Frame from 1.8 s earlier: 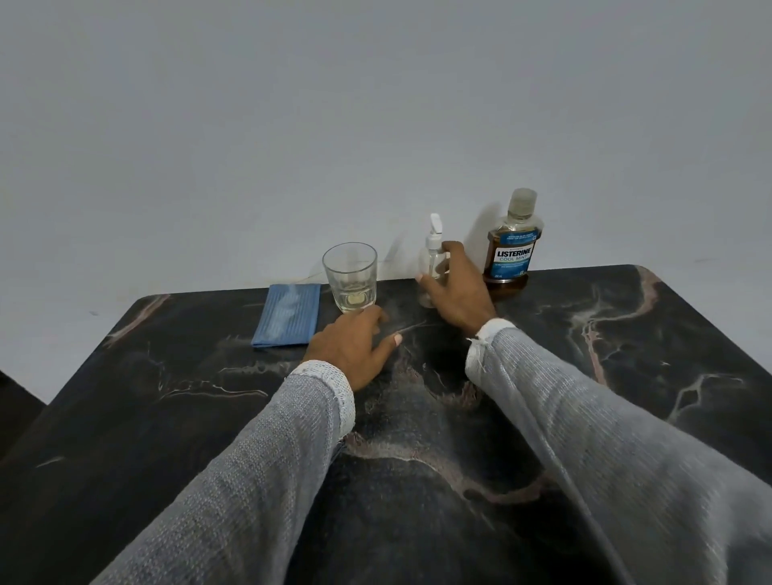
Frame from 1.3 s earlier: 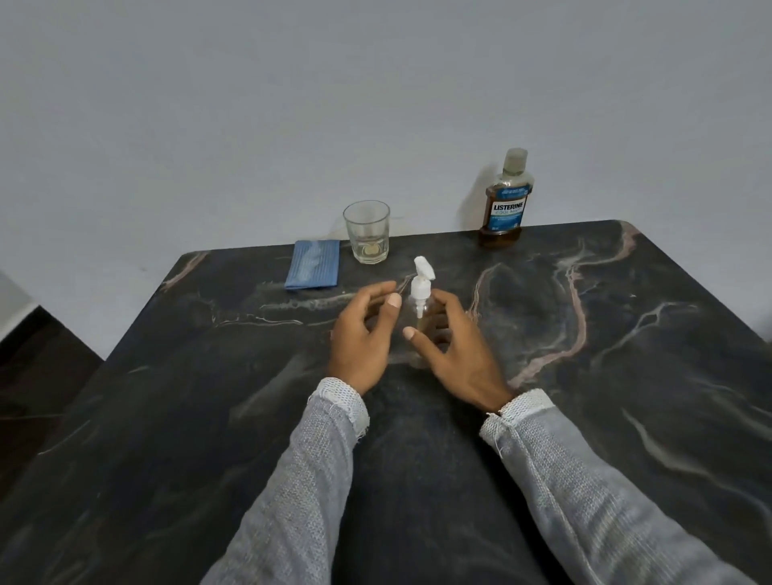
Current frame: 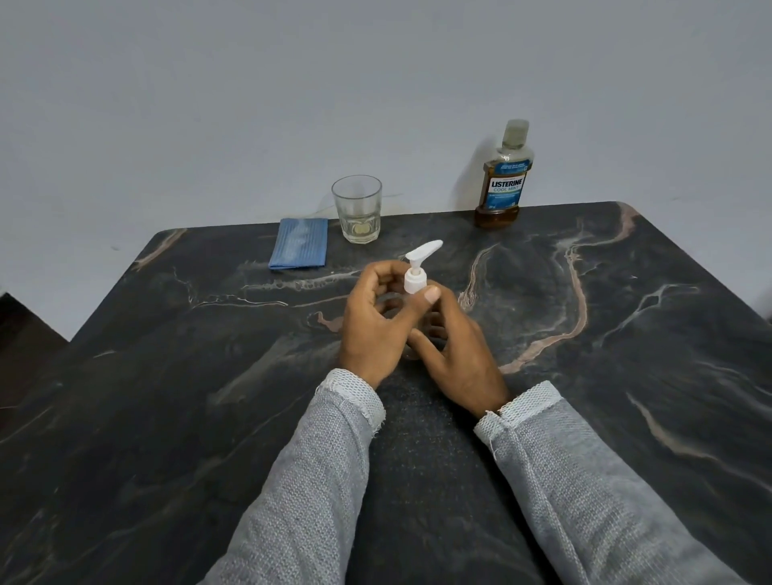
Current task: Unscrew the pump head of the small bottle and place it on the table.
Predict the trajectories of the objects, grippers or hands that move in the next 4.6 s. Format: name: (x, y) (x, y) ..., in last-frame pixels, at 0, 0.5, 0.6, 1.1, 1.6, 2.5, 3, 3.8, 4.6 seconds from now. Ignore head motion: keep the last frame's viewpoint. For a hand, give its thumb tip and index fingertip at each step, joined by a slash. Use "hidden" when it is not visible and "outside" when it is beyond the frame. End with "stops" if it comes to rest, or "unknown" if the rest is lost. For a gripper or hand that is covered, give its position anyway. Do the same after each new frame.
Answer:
white pump head with tube: (416, 276) (417, 277) (418, 277) (416, 276) (415, 273) (284, 203) (344, 297) (353, 311) (363, 315)
left hand: (431, 287)/(415, 262) (405, 282)/(415, 265) (412, 283)/(417, 264) (421, 288)/(415, 266) (417, 285)/(417, 262) (307, 210)/(283, 212) (367, 294)/(338, 290) (375, 312)/(347, 305) (363, 298)/(334, 290)
right hand: (403, 327)/(415, 279) (398, 325)/(414, 278) (398, 325)/(416, 277) (398, 326)/(416, 278) (398, 326)/(416, 280) (397, 326)/(413, 282) (396, 326)/(414, 282) (395, 326)/(414, 280) (440, 306)/(445, 268)

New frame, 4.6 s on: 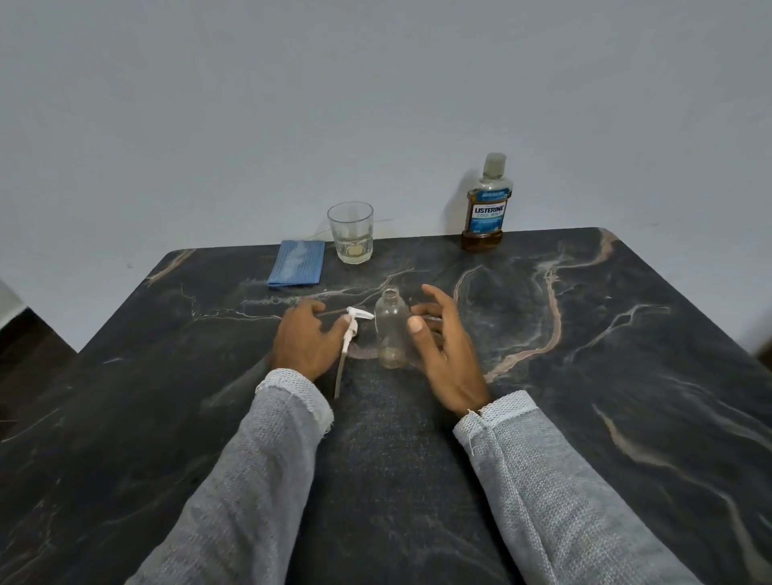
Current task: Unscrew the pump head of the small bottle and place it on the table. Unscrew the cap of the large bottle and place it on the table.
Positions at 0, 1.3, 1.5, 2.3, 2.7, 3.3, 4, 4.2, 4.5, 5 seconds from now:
large Listerine bottle: (487, 211) (486, 215) (496, 239) (490, 356) stops
translucent bottle cap: (495, 165) (503, 166) (519, 180) (517, 309) (505, 297) hidden hidden hidden hidden (519, 300)
left hand: (349, 312)/(324, 305) (387, 233)/(378, 217) (359, 255)/(352, 241) (509, 406)/(475, 346) (504, 384)/(483, 342) (493, 390)/(478, 350) (500, 393)/(488, 354) stops
right hand: (412, 318)/(421, 285) (469, 197)/(505, 170) (477, 216)/(514, 187) (459, 357)/(515, 297) (495, 308)/(527, 278) (472, 282)/(500, 293) (468, 271)/(514, 300) (468, 278)/(518, 299) (469, 291)/(507, 300) (488, 314)/(480, 300)

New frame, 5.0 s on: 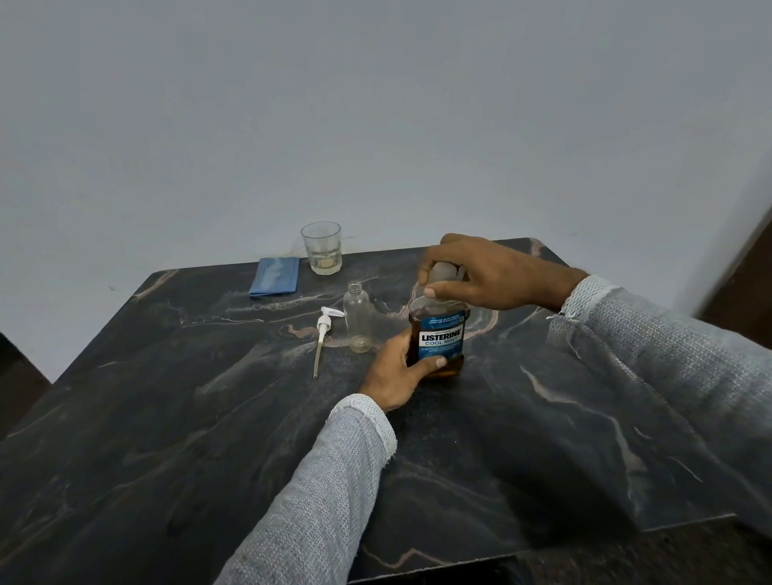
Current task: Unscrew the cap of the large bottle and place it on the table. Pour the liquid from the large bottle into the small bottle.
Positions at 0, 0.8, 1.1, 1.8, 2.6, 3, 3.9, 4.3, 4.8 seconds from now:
large Listerine bottle: (438, 333) (437, 332) (437, 332) (437, 330) (436, 329) (436, 330) (438, 334) (436, 329) (424, 298)
translucent bottle cap: (443, 271) (444, 271) (443, 272) (492, 232) (523, 318) stops
left hand: (444, 360)/(439, 330) (445, 361)/(439, 330) (444, 361)/(436, 331) (444, 361)/(439, 331) (444, 363)/(438, 336) (444, 365)/(438, 337) (352, 334)/(336, 316) (370, 325)/(339, 296) (373, 327)/(355, 304)
right hand: (427, 289)/(422, 281) (418, 277)/(437, 255) (425, 287)/(419, 264) (483, 237)/(480, 220) (519, 321)/(527, 310) (516, 323)/(531, 307) (430, 341)/(445, 303) (429, 334)/(441, 296) (414, 306)/(423, 267)

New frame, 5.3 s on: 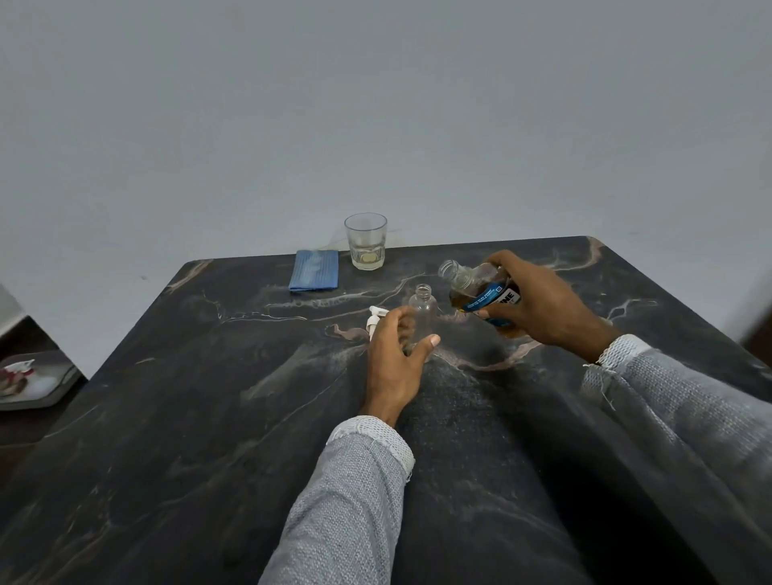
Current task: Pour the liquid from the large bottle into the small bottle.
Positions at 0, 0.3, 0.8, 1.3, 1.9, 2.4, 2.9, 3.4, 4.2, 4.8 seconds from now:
large Listerine bottle: (487, 296) (483, 291) (481, 285) (477, 279) (475, 277) (476, 273) (477, 271) stops
right hand: (482, 311)/(485, 265) (479, 308)/(479, 261) (479, 302)/(475, 258) (478, 295)/(472, 250) (477, 291)/(469, 249) (478, 286)/(470, 243) (478, 286)/(470, 243) (482, 284)/(473, 241) stops

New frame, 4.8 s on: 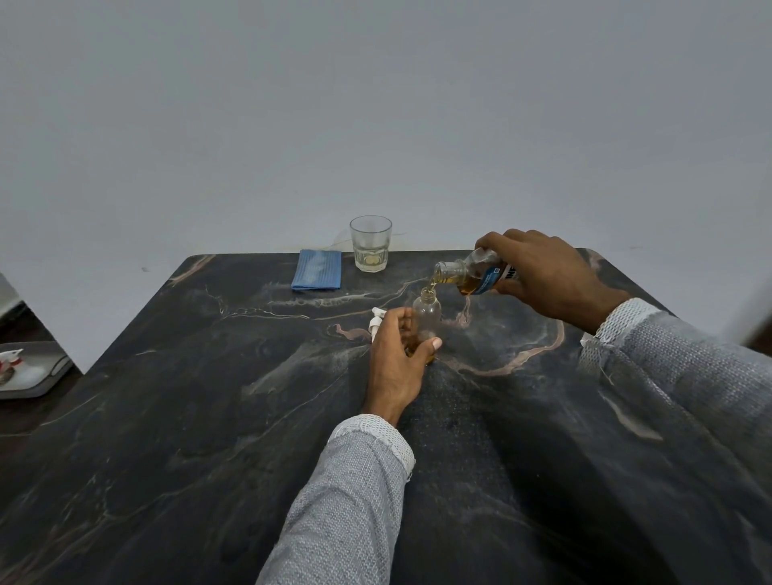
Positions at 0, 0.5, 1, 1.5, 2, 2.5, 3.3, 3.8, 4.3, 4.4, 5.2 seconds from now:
large Listerine bottle: (485, 273) (485, 272) (484, 271) (484, 270) (483, 269) (483, 268) (483, 268) (484, 269) (490, 284) (502, 284) (552, 307)
right hand: (488, 285)/(479, 244) (487, 286)/(478, 244) (488, 284)/(478, 241) (488, 283)/(478, 242) (487, 283)/(477, 240) (488, 281)/(477, 239) (489, 280)/(476, 237) (489, 280)/(477, 238) (484, 295)/(491, 251) (492, 289)/(505, 251) (548, 308)/(557, 283)

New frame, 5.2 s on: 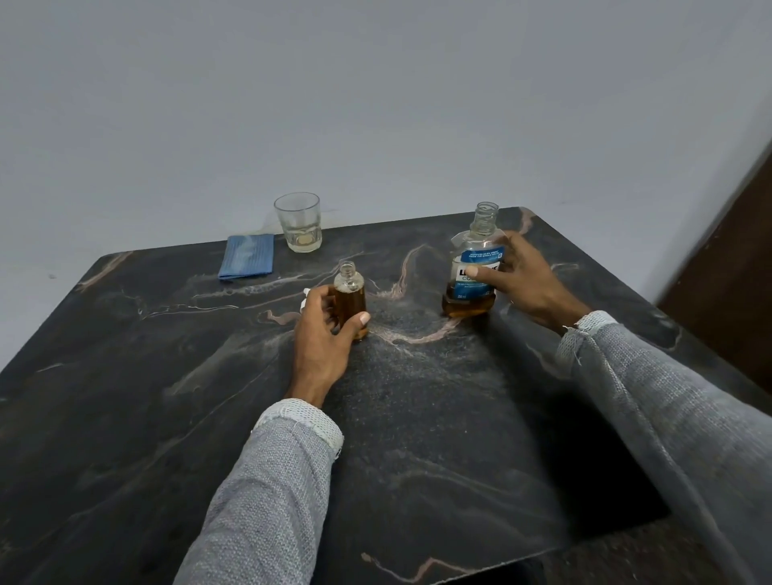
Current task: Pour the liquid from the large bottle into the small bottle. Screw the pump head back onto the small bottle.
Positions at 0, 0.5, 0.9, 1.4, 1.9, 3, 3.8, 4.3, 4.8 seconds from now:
white pump head with tube: (304, 302) (304, 302) (304, 302) (304, 302) (304, 302) (300, 180) (336, 224) (349, 271) (347, 272)
left hand: (366, 314)/(340, 285) (365, 314)/(340, 286) (365, 306)/(339, 285) (288, 297)/(288, 297) (278, 301)/(279, 305) (308, 181)/(298, 175) (344, 226)/(331, 212) (346, 276)/(343, 254) (356, 275)/(340, 259)
right hand: (471, 269)/(479, 243) (474, 284)/(489, 240) (458, 309)/(476, 301) (332, 327)/(358, 284) (337, 319)/(357, 284) (337, 325)/(355, 289) stops

